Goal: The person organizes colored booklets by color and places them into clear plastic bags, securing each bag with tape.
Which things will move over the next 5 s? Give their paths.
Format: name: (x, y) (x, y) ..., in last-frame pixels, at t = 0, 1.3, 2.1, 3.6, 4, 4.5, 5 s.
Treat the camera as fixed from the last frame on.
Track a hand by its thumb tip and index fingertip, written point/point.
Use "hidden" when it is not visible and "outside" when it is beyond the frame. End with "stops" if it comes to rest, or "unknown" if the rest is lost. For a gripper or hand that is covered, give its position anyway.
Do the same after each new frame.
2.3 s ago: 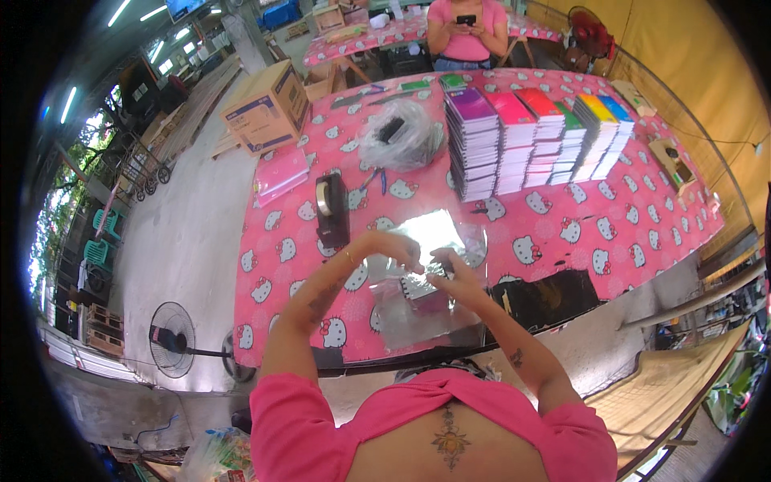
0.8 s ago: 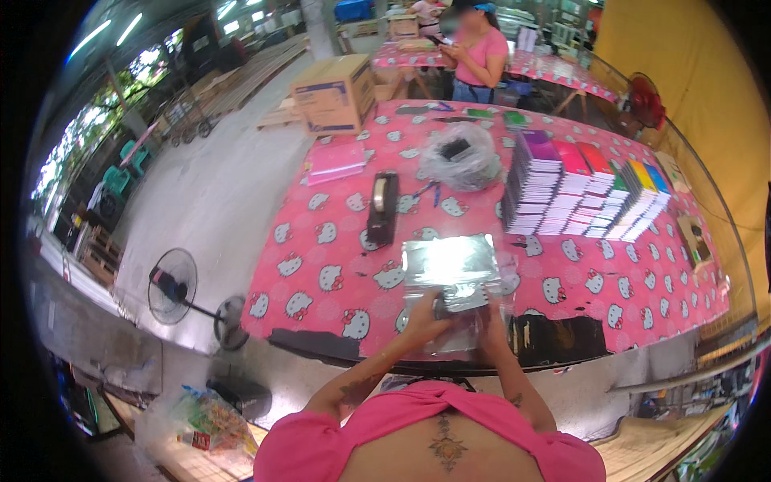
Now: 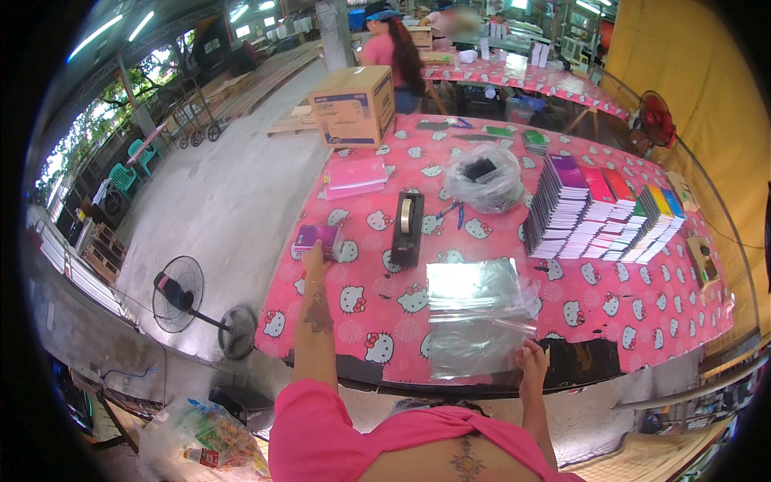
plastic-wrapped purple booklet pack: (317, 241) (335, 240) stops
pile of clear plastic bags: (475, 317) (475, 317) (485, 316) (553, 316) stops
yellow-orange booklet: (659, 200) (659, 200) (659, 200) (635, 324) stops
red booklet: (618, 184) (618, 184) (618, 184) (618, 184) (617, 186) (660, 234) (647, 321)
yellow booklet: hidden hidden hidden (646, 201) (653, 201) (659, 264) (657, 322)
left hand: (320, 238)/(322, 242) (508, 330)/(495, 306) (506, 320)/(486, 298) (624, 334)/(631, 319) (616, 209)/(621, 191) (650, 259)/(658, 249) (621, 224)/(625, 203)
right hand: (528, 349)/(527, 343) (568, 383)/(569, 372) (570, 380)/(569, 371) (642, 293)/(641, 284) (646, 221)/(651, 202) (656, 289)/(656, 280) (640, 239)/(646, 222)

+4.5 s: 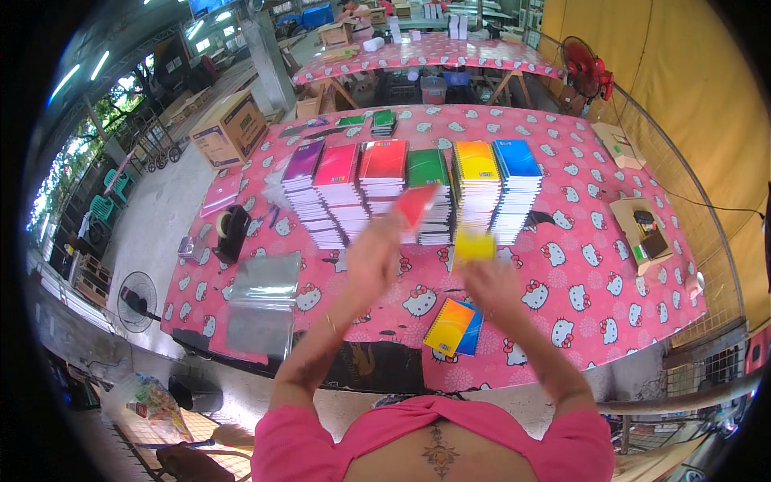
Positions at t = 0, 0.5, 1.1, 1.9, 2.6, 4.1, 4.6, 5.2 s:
red booklet: (413, 207) (453, 328) hidden hidden hidden hidden hidden hidden
yellow booklet: (475, 247) (476, 331) hidden hidden hidden hidden hidden hidden
green booklet: (426, 167) (426, 167) (468, 335) (486, 332) hidden hidden hidden hidden
pink booklet: (337, 165) (337, 165) (448, 310) (450, 340) (450, 340) (450, 340) hidden hidden
red booklet: (383, 159) (383, 159) (383, 159) (411, 169) (458, 338) (458, 338) hidden hidden
blue booklet: (516, 158) (516, 158) (516, 158) (524, 160) (482, 315) (479, 312) (485, 305) hidden
purple booklet: (304, 160) (304, 160) (304, 160) (304, 160) (304, 160) (284, 154) (459, 349) (456, 330)
left hand: (401, 244)/(408, 230) (380, 200)/(372, 174) (434, 341)/(450, 325) (398, 181)/(397, 161) (428, 251)/(431, 235) (279, 162)/(273, 157) (470, 329)/(483, 321) (419, 348)/(411, 322)
right hand: (472, 284)/(466, 271) (434, 215)/(434, 189) (488, 318)/(477, 309) (530, 191)/(525, 173) (494, 329)/(501, 315) (477, 332)/(491, 311) (494, 320)/(486, 314) (451, 325)/(450, 319)

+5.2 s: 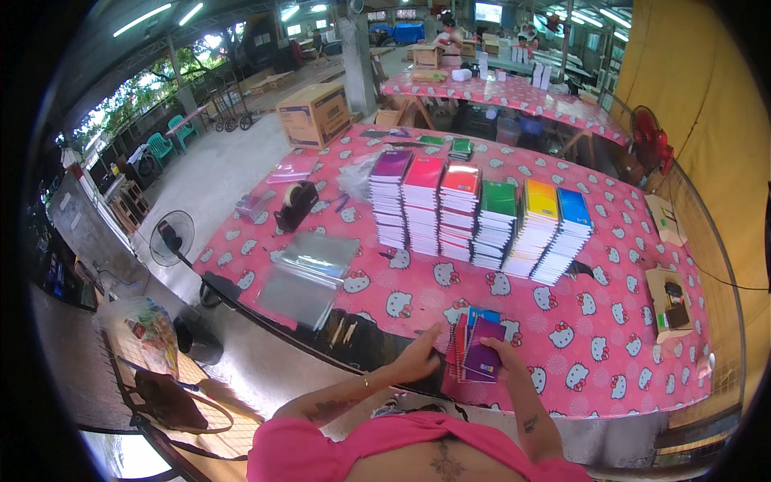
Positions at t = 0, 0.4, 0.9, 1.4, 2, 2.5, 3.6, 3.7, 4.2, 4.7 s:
clear plastic bag: hidden hidden hidden hidden hidden hidden (342, 291) (350, 296) (393, 320) (393, 321)
bundle of colored spiral booklets: (476, 346) (442, 341) (420, 335) (420, 341) (422, 346) (400, 331) (297, 274) (300, 273) (391, 310) (393, 315)
left hand: (446, 354)/(446, 329) (425, 365)/(428, 330) (414, 355)/(413, 310) (410, 360)/(412, 309) (419, 369)/(428, 316) (398, 330)/(384, 312) (285, 257)/(293, 271) (289, 257)/(297, 269) (379, 288)/(374, 303) (387, 296)/(367, 305)
right hand: (482, 340)/(481, 336) (478, 341)/(476, 316) (404, 350)/(447, 321) (403, 355)/(434, 330) (406, 355)/(429, 331) (409, 350)/(432, 331) (355, 320)/(375, 297) (365, 327)/(386, 303) (417, 350)/(435, 323) (412, 320)/(420, 319)

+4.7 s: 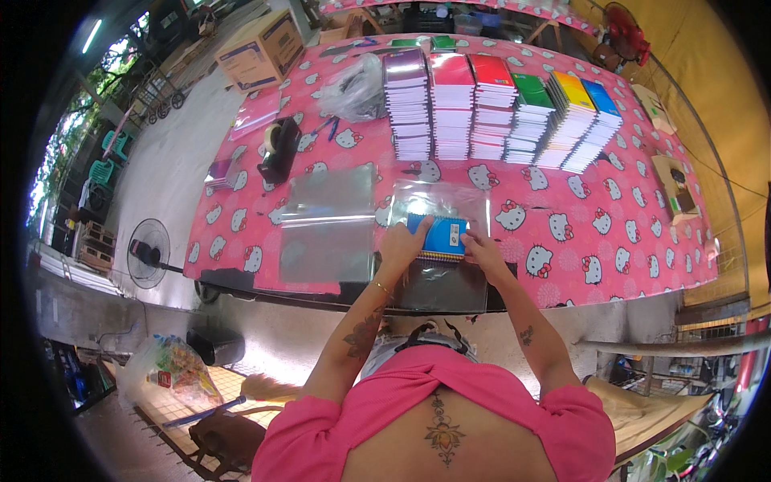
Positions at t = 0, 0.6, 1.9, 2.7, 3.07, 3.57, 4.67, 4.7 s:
left hand: (430, 219)/(404, 235) (398, 231)/(405, 231) (400, 234)/(400, 233) (400, 279)/(400, 269) (397, 283)/(397, 273) (394, 226)/(398, 231) (449, 195)/(452, 187) (448, 194)/(452, 186)
right hand: (463, 236)/(464, 232) (468, 238)/(467, 236) (479, 246)/(474, 244) (465, 295)/(465, 285) (462, 287)/(464, 280) (424, 275)/(432, 248) (431, 268)/(432, 244) (431, 267)/(431, 243)

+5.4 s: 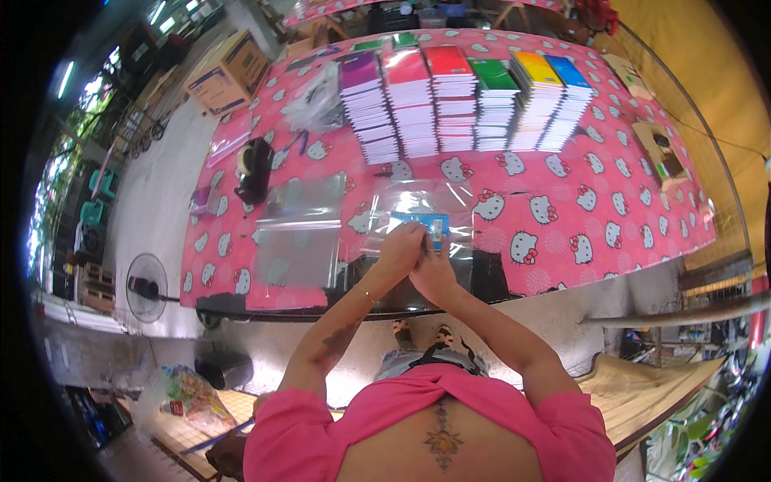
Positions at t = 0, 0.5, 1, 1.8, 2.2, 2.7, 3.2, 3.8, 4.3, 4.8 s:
clear plastic bag: (420, 237) (422, 235) (416, 235) (414, 237) (419, 241) (418, 238) (420, 243) (421, 220) (406, 230) (394, 232)
bundle of colored spiral booklets: (420, 231) (425, 225) (425, 227) (432, 234) (434, 237) (423, 232) (417, 236) (421, 216) (414, 230) (413, 234)
left hand: (419, 240)/(424, 232) (421, 240)/(426, 224) (420, 250)/(412, 224) (243, 186)/(245, 186) (239, 205)/(238, 207) (402, 229)/(400, 232) (415, 238)/(394, 243) (399, 240)/(397, 219) (353, 228)/(334, 194) (261, 187)/(249, 182)
right hand: (409, 268)/(408, 244) (429, 254)/(428, 227) (436, 253)/(433, 231) (440, 258)/(436, 238) (442, 257)/(439, 239) (433, 257)/(432, 240) (429, 256)/(430, 238) (438, 196)/(429, 197) (421, 243)/(421, 209) (391, 239)/(393, 223)

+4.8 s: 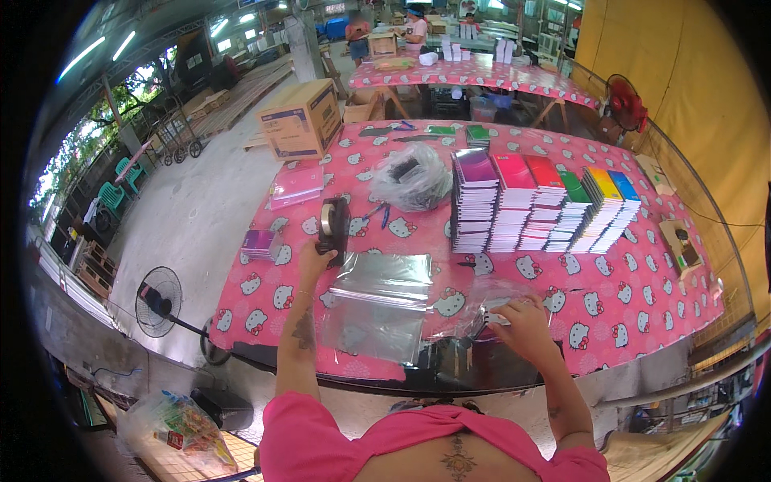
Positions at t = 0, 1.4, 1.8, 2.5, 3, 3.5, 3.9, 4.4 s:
left hand: (326, 251)/(311, 242) (471, 305)/(475, 299) (493, 302)/(499, 296) (494, 303)/(494, 280) (483, 307)/(480, 291) (481, 295)/(485, 280) (486, 306)/(485, 302) (486, 331)/(489, 311)
right hand: (489, 326)/(491, 313) (498, 322)/(498, 301) (498, 340)/(496, 313) (494, 341)/(487, 320) (487, 290)/(481, 278) (492, 295)/(485, 288) (495, 303)/(490, 286) (499, 325)/(499, 314)

